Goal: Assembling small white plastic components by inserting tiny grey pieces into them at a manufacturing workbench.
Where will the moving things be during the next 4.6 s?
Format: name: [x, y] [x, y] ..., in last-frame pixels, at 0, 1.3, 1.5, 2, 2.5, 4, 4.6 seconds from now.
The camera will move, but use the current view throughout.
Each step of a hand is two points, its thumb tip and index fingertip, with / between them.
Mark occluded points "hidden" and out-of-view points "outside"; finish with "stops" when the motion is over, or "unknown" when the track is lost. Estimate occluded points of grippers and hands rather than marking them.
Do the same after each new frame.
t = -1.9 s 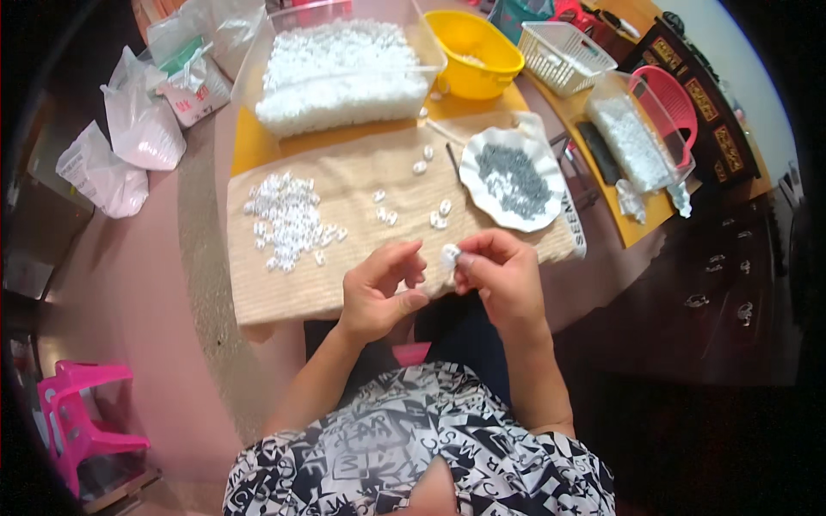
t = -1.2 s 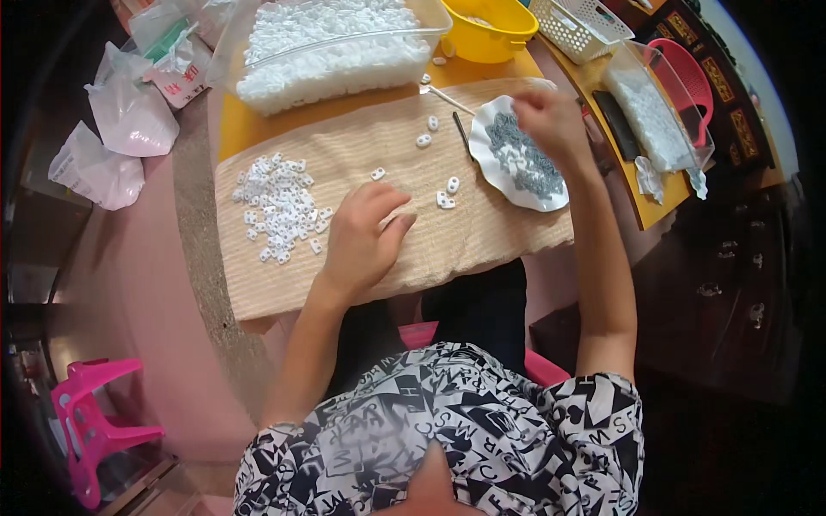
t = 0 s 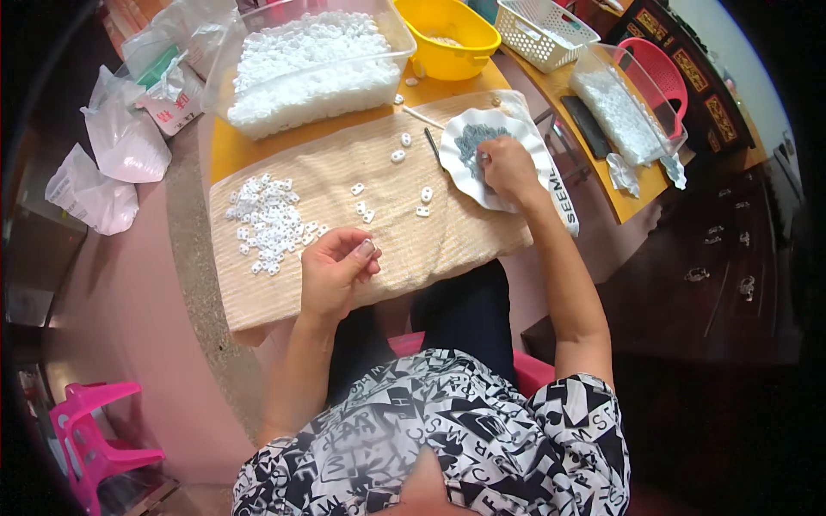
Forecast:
white two-hole plastic plate: [369, 245] [387, 256] [423, 232] [492, 186] [505, 182] stops
left hand: [370, 244]/[369, 238] [386, 255]/[385, 248] [400, 255]/[402, 241] [488, 189]/[488, 183] [500, 189]/[497, 187] [491, 178]/[494, 175] [490, 180]/[492, 178]
right hand: [487, 158]/[484, 154] [500, 153]/[498, 157] [503, 170]/[500, 169] [510, 182]/[506, 181] [512, 177]/[508, 176] [505, 180]/[501, 188] [511, 177]/[506, 179]

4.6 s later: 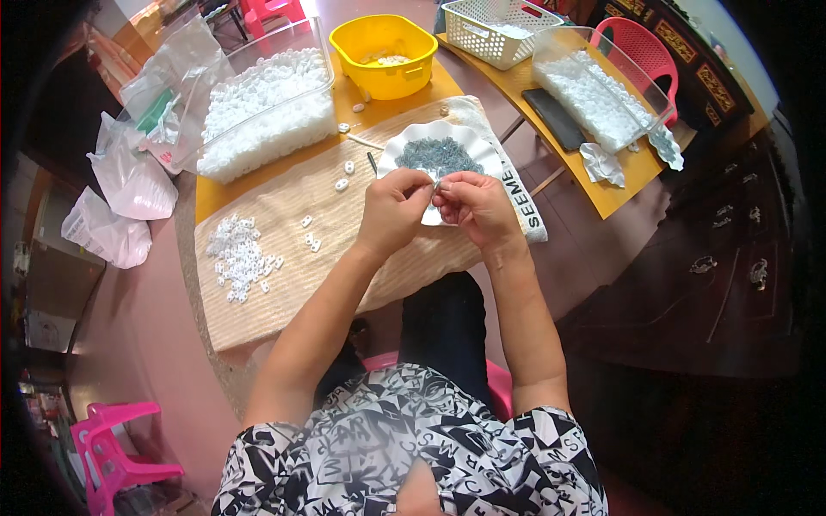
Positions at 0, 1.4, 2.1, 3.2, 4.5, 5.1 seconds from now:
white two-hole plastic plate: [435, 187] [354, 269] [321, 302] [326, 290] [316, 289] [322, 308]
white oval plastic cap: [365, 217] [365, 217] [365, 217] [365, 217] [343, 272] [337, 289]
tiny grey insert: [439, 187] [354, 261] [324, 295] hidden hidden hidden
left hand: [425, 189]/[428, 186] [349, 273]/[349, 258] [315, 311]/[314, 292] [323, 295]/[319, 283] [311, 292]/[316, 280] [315, 312]/[320, 298]
right hand: [446, 182]/[441, 186] [364, 241]/[359, 244] [331, 289]/[327, 288] [334, 285]/[328, 280] [358, 262]/[346, 252] [349, 287]/[343, 273]

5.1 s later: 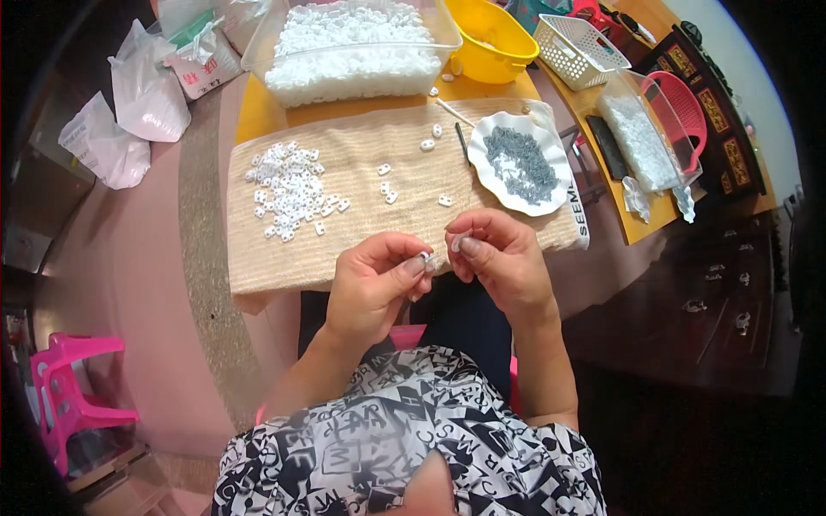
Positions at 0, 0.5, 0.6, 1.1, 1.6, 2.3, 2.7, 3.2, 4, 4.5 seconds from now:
white two-hole plastic plate: [427, 259] [434, 257] [434, 259] [433, 254] [436, 259] [437, 272] [435, 275] [430, 277] [428, 254] [436, 252]
white oval plastic cap: [458, 243] [453, 241] [445, 246] [458, 238] [452, 245] [445, 262] [440, 266] [433, 271] [430, 251] [438, 251]
left hand: [420, 262]/[425, 249] [424, 259]/[432, 245] [425, 259]/[432, 245] [422, 256]/[429, 243] [429, 261]/[435, 248] [439, 280]/[444, 245] [437, 283]/[438, 257] [435, 283]/[430, 265] [423, 261]/[424, 241] [429, 262]/[430, 245]
right hand: [465, 244]/[455, 228] [457, 244]/[453, 228] [447, 252]/[443, 233] [467, 241]/[456, 222] [462, 250]/[460, 242] [458, 265]/[453, 251] [452, 270]/[448, 256] [445, 273]/[442, 264] [442, 258]/[433, 245] [444, 253]/[436, 247]

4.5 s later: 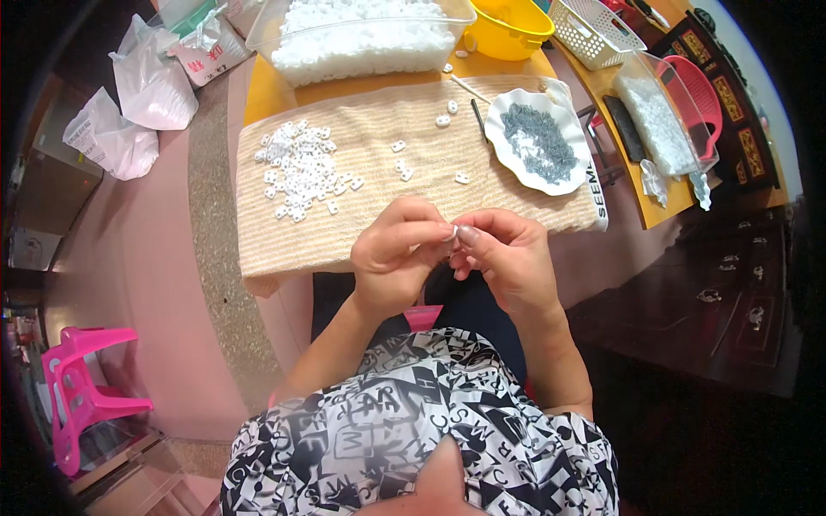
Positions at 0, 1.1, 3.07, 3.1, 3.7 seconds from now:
left hand: [447, 245]/[448, 226] [437, 239]/[437, 221] [459, 222]/[463, 211] stops
right hand: [462, 234]/[454, 228] [457, 223]/[451, 217] [502, 58]/[505, 56] [492, 56]/[495, 55] [537, 93]/[542, 93]

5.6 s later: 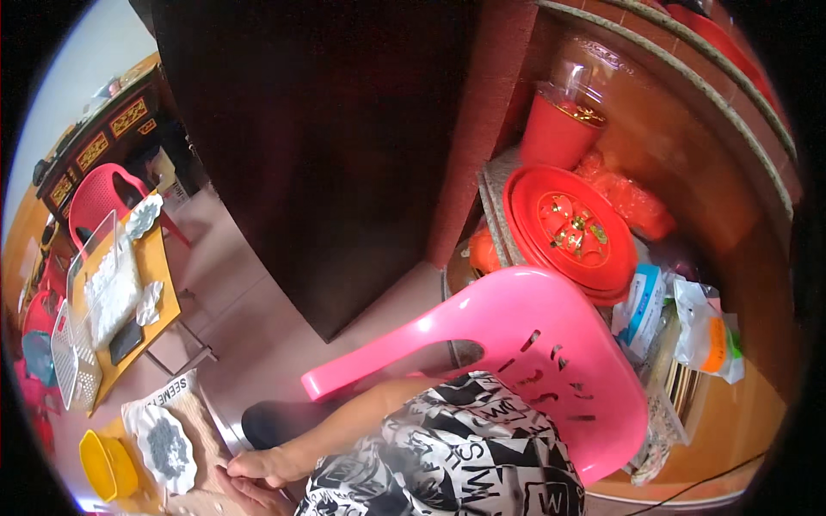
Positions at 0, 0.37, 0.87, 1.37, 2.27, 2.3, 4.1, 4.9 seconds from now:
left hand: outside [254, 486]/[224, 482] outside outside outside outside [291, 513]/[305, 515] [269, 496]/[281, 498]
right hand: [226, 474]/[226, 482] [232, 467]/[235, 479] [196, 478]/[202, 484] outside outside outside [122, 262]/[123, 262] [114, 248]/[119, 248]

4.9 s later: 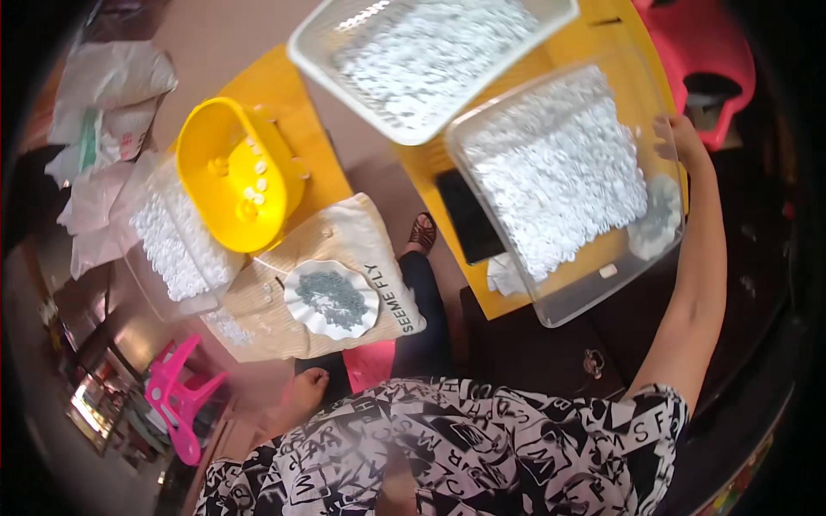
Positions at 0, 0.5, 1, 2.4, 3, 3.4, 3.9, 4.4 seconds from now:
white two-hole plastic plate: hidden hidden hidden [268, 361] [268, 361] [276, 364] [282, 364] [288, 368]
tiny grey insert: hidden hidden hidden hidden hidden hidden [331, 282] [290, 366]
left hand: [326, 374]/[325, 373] [285, 363]/[286, 358] [227, 319]/[221, 316] [269, 361]/[268, 361] [268, 362]/[266, 360] [275, 365]/[273, 363] [277, 364]/[276, 360] [286, 368]/[283, 364]
right hand: [653, 125]/[651, 127] [432, 334]/[432, 321] [277, 341]/[270, 337] [334, 282]/[334, 280] [343, 278]/[342, 273] [343, 276]/[344, 271] [333, 285]/[332, 280] [290, 368]/[292, 365]

